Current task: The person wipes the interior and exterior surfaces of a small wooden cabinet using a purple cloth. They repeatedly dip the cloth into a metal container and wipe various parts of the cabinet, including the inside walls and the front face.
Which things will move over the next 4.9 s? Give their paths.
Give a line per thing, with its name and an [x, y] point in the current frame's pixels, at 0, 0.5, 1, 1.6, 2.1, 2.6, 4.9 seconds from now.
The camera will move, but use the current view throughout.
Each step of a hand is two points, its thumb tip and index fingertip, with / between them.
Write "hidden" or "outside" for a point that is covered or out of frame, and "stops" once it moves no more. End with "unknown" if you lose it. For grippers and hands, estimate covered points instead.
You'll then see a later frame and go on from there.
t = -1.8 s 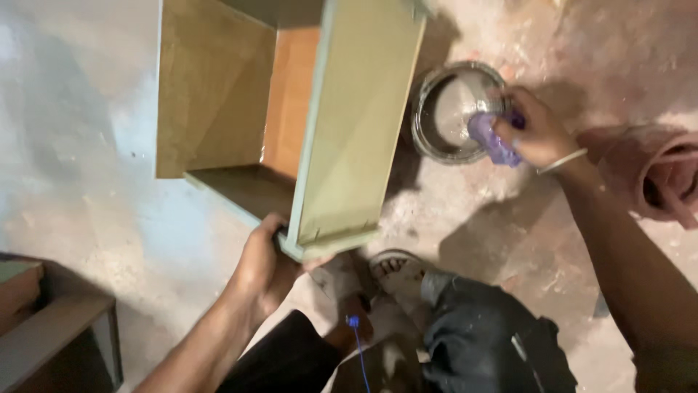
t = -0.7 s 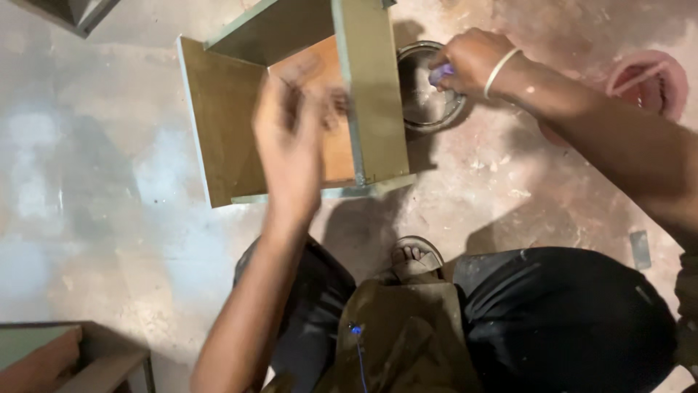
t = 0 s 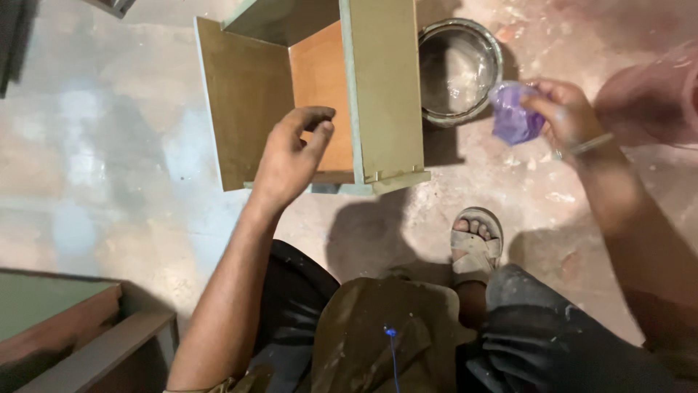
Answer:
purple cloth: [515, 112] [411, 181] [390, 193] [442, 175] [404, 170] [419, 170] hidden
left hand: [329, 125]/[329, 115] [315, 135]/[311, 130] [331, 126]/[329, 118] [328, 127]/[326, 117] [332, 130]/[333, 117] [335, 128]/[333, 114] [336, 134]/[322, 111]
right hand: [518, 103]/[509, 88] [395, 189]/[389, 172] [398, 208]/[395, 181] [436, 180]/[435, 163] [407, 177]/[388, 162] [422, 177]/[400, 165] unknown

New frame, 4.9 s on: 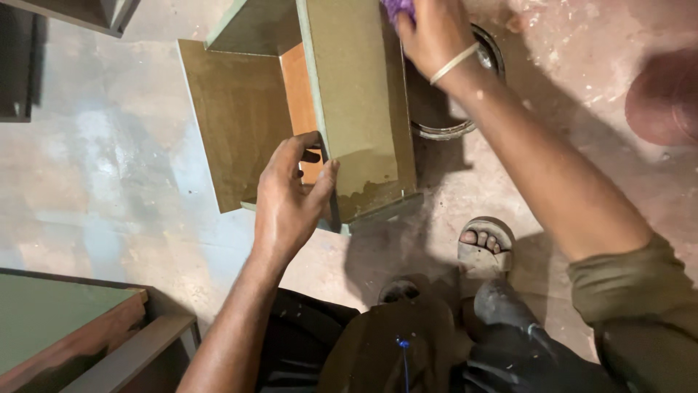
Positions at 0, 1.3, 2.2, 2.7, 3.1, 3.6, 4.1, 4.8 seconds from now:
purple cloth: hidden hidden outside [386, 15] [367, 10] [337, 8] [393, 179] [387, 181]
left hand: [334, 162]/[318, 137] [339, 164]/[312, 121] [338, 164]/[309, 124] [338, 164]/[310, 123] [324, 147]/[311, 117] [289, 134]/[315, 117] [291, 123]/[313, 114] [304, 128]/[313, 109]

